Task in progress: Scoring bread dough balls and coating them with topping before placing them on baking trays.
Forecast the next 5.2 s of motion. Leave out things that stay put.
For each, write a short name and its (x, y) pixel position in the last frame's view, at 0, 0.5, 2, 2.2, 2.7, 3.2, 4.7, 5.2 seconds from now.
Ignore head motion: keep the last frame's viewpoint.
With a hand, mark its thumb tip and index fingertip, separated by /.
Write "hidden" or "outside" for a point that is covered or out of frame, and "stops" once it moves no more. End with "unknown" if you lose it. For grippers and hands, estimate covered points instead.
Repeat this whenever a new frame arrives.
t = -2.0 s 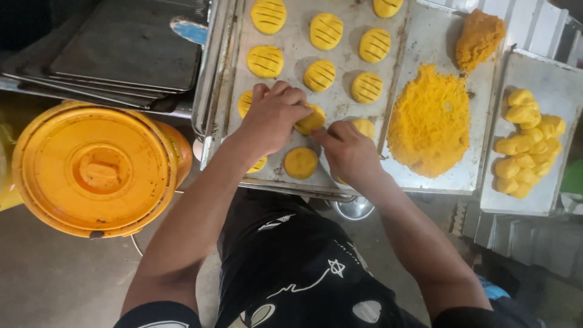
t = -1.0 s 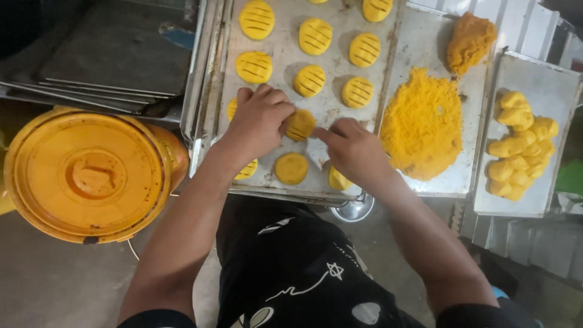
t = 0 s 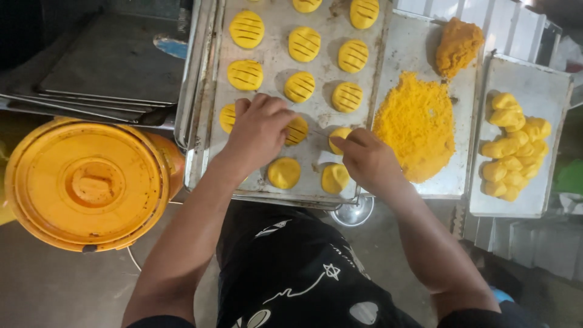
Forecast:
left hand: (282, 131)/(291, 117) (271, 185)/(277, 162) (284, 195)/(283, 163) (281, 191)/(282, 164) (287, 189)/(283, 162) (289, 188)/(291, 166) (332, 197)/(338, 176) (338, 196)/(340, 176)
right hand: (345, 152)/(333, 142) (334, 202)/(319, 185) (323, 200)/(305, 183) (316, 190)/(299, 177) (316, 186)/(301, 173) (370, 205)/(359, 187) (379, 219)/(367, 204) (382, 216)/(370, 199)

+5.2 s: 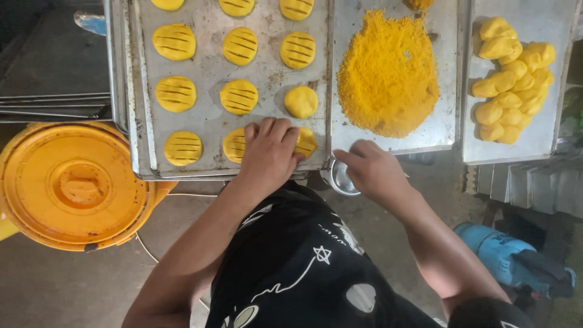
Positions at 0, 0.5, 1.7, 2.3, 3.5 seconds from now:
left hand: (300, 157)/(297, 134) (300, 154)/(299, 132) (294, 117)/(298, 92) (300, 117)/(299, 86) (283, 114)/(278, 89)
right hand: (352, 170)/(336, 154) (346, 159)/(330, 145) (350, 130)/(329, 117) (344, 120)/(328, 107) (369, 105)/(357, 91)

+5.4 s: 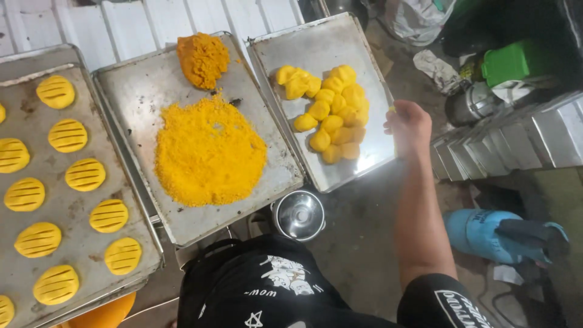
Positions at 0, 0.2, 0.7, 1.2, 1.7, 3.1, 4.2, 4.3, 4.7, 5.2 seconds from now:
yellow dough disc: (5, 311) (5, 311) (5, 311) (5, 311) (5, 311) (234, 180) (204, 154) (195, 162) (23, 245) outside
yellow utility knife: (393, 114) (388, 116) (378, 125) stops
right hand: (389, 113)/(392, 104) (387, 108)/(390, 101) (352, 164)/(344, 161) (166, 259)/(151, 236) outside (216, 152)/(211, 146) (231, 118)/(201, 137) (217, 129)/(191, 145) (18, 241)/(8, 230) outside

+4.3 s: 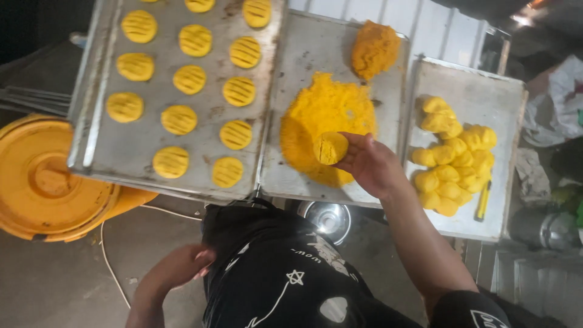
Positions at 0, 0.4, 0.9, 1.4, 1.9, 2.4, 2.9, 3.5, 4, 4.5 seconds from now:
yellow dough disc: (331, 148) (192, 142) (103, 153) (99, 159) stops
yellow dough disc: (170, 162) (170, 162) (170, 162) (170, 162) (170, 162) (173, 177) (347, 176) (391, 182) (382, 188) (376, 185)
yellow dough disc: (227, 172) (227, 172) (227, 172) (227, 172) (227, 172) (227, 172) (240, 178) (293, 165) (305, 170) (304, 168)
left hand: (212, 256)/(212, 259) (169, 246)/(179, 232) (120, 258)/(122, 253) (118, 249)/(122, 241) (40, 202)/(61, 196) (83, 134)/(96, 115) (214, 166)/(221, 153) (305, 171)/(305, 157) (325, 207)/(324, 173) (326, 214)/(324, 176)
right hand: (374, 136)/(339, 134) (198, 139)/(190, 126) (95, 146)/(98, 140) (100, 140)/(96, 127) (144, 157)/(147, 143) (156, 178)/(159, 165) (352, 184)/(352, 172) (417, 189)/(406, 175) (410, 193)/(400, 180) (405, 196)/(400, 182)

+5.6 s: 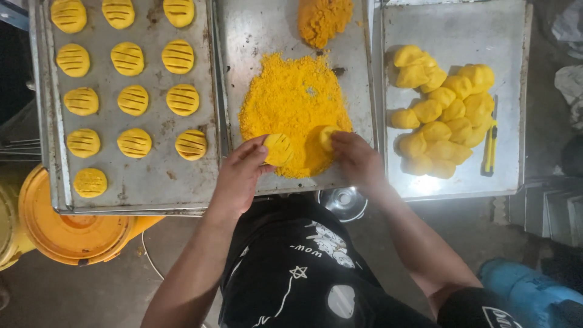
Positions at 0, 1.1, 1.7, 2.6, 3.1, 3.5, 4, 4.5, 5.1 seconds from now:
yellow dough disc: (331, 138) (331, 136) (328, 152) (198, 184) (194, 182) (190, 187) (185, 176) stops
yellow dough disc: (277, 149) (301, 142) (237, 172) (143, 180) (140, 180) (136, 176) stops
left hand: (260, 149)/(267, 138) (291, 140)/(296, 132) (223, 172)/(229, 158) (128, 185)/(139, 170) (120, 179)/(131, 159) (100, 178)/(108, 159) (76, 187)/(82, 166) (88, 142)/(92, 125) (121, 139)/(127, 133)
right hand: (341, 154)/(332, 144) (348, 125)/(343, 118) (339, 139)/(335, 133) (194, 177)/(196, 169) (192, 181)/(195, 170) (180, 187)/(184, 175) (171, 167)/(171, 158) (184, 136)/(186, 124) (177, 143)/(183, 135)

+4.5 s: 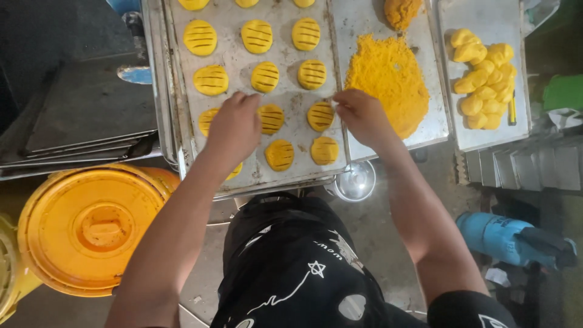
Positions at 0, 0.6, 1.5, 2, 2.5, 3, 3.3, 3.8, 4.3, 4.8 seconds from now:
yellow dough disc: (270, 118) (277, 122) (393, 99) (403, 78) (400, 91) (409, 92) (410, 86) (416, 80) (341, 92) (279, 110)
yellow dough disc: (321, 116) (323, 120) (477, 115) (454, 91) (403, 101) (453, 75) (449, 81) (435, 84) (415, 88) (325, 112)
left hand: (255, 118)/(259, 101) (274, 116)/(271, 112) (415, 120)/(408, 96) (414, 77)/(395, 74) (389, 80)/(387, 81) (404, 80)/(401, 78) (403, 76)/(403, 71) (413, 71)/(406, 67) (344, 78)/(338, 74) (289, 103)/(287, 102)
right hand: (338, 110)/(334, 100) (328, 117)/(327, 111) (504, 118)/(489, 113) (471, 101)/(468, 97) (404, 137)/(404, 104) (455, 112)/(453, 75) (443, 120)/(452, 82) (438, 106)/(442, 76) (441, 81)/(421, 76) (328, 109)/(318, 101)

